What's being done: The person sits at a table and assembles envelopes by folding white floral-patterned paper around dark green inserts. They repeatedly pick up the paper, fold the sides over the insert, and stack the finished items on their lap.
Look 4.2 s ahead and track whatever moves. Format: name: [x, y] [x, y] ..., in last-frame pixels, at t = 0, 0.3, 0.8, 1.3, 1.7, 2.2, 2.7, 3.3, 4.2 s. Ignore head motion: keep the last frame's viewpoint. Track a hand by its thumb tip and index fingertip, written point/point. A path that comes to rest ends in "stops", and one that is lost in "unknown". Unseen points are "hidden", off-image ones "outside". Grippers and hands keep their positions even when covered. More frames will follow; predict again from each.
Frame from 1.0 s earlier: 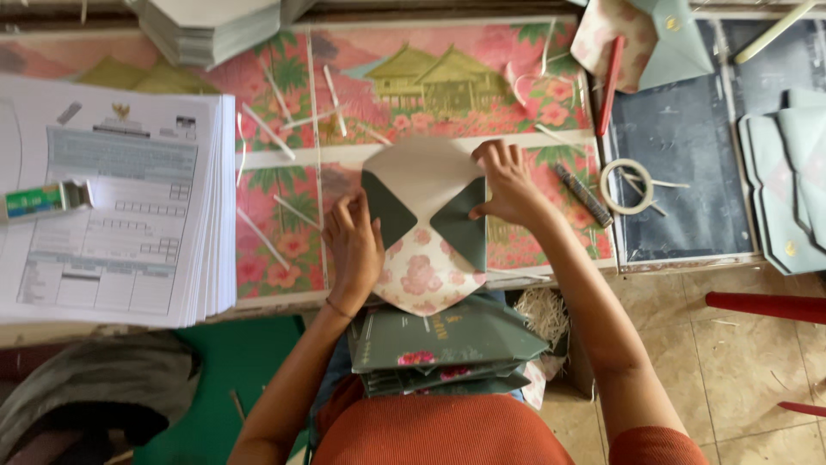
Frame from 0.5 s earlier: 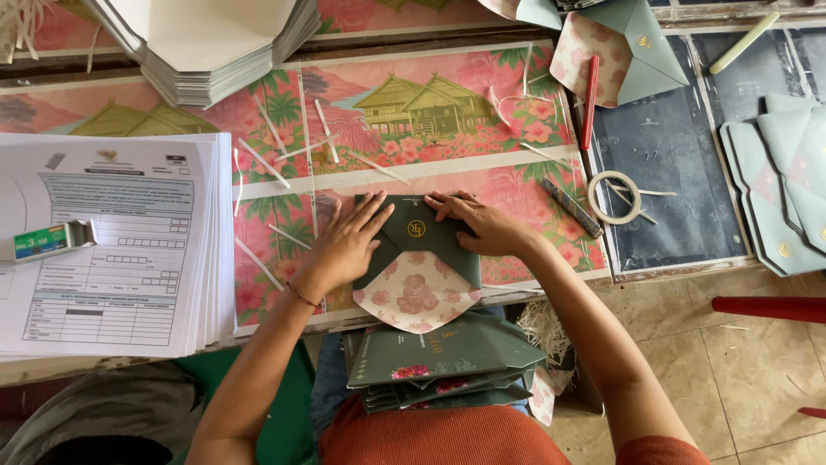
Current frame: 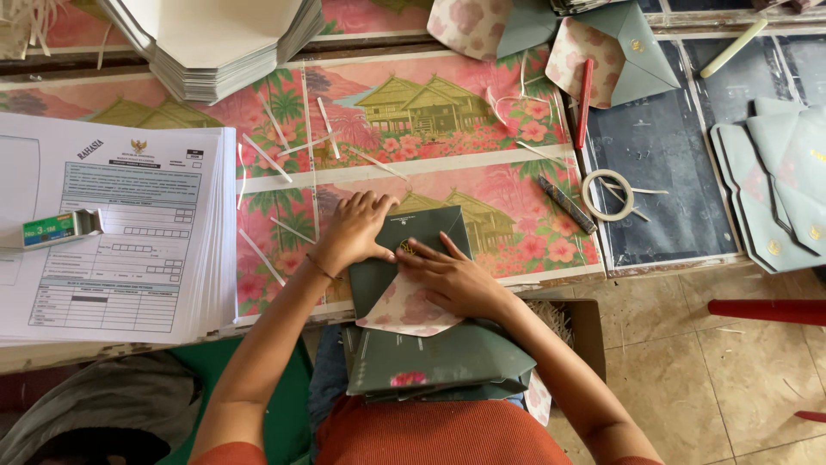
dark green envelope with floral lining: [410, 269] [441, 271] [423, 343] hidden hidden hidden hidden hidden hidden
stack of dark green envelopes: [436, 364] [436, 364] [437, 377] [465, 314] [449, 230] [436, 243] [441, 197] [432, 245] [431, 208]
left hand: [394, 270]/[393, 211] [394, 275]/[385, 250] [376, 414]/[357, 331] [419, 333]/[409, 310] [392, 273]/[374, 251] [385, 284]/[332, 193] [402, 283]/[367, 219] [397, 267]/[350, 209] [400, 258]/[363, 244]
right hand: [428, 292]/[406, 264] [484, 266]/[493, 217] [476, 348]/[427, 352] [569, 286]/[538, 257] [486, 303]/[504, 265] [486, 285]/[524, 228] [485, 258]/[531, 215] [468, 256]/[488, 224] [473, 243]/[497, 219]

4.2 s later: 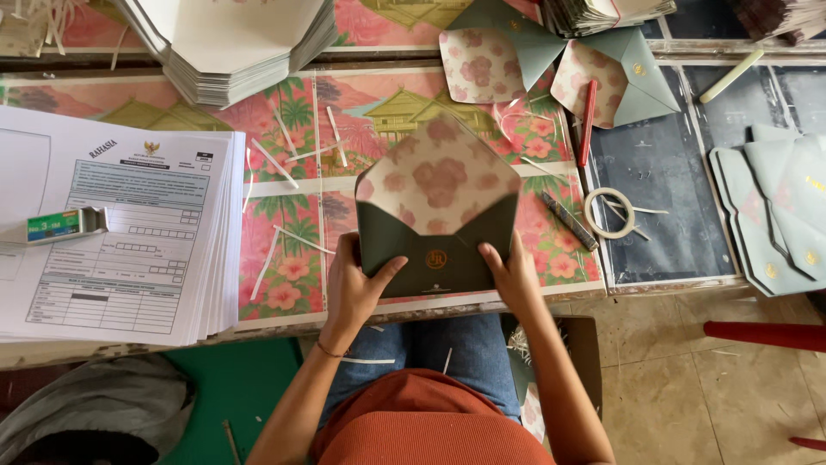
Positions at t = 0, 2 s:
stack of dark green envelopes: [436, 217] [105, 191]
left hand: [407, 266]/[370, 250] [163, 230]/[106, 185]
right hand: [478, 253]/[503, 230] [543, 70]/[547, 64]

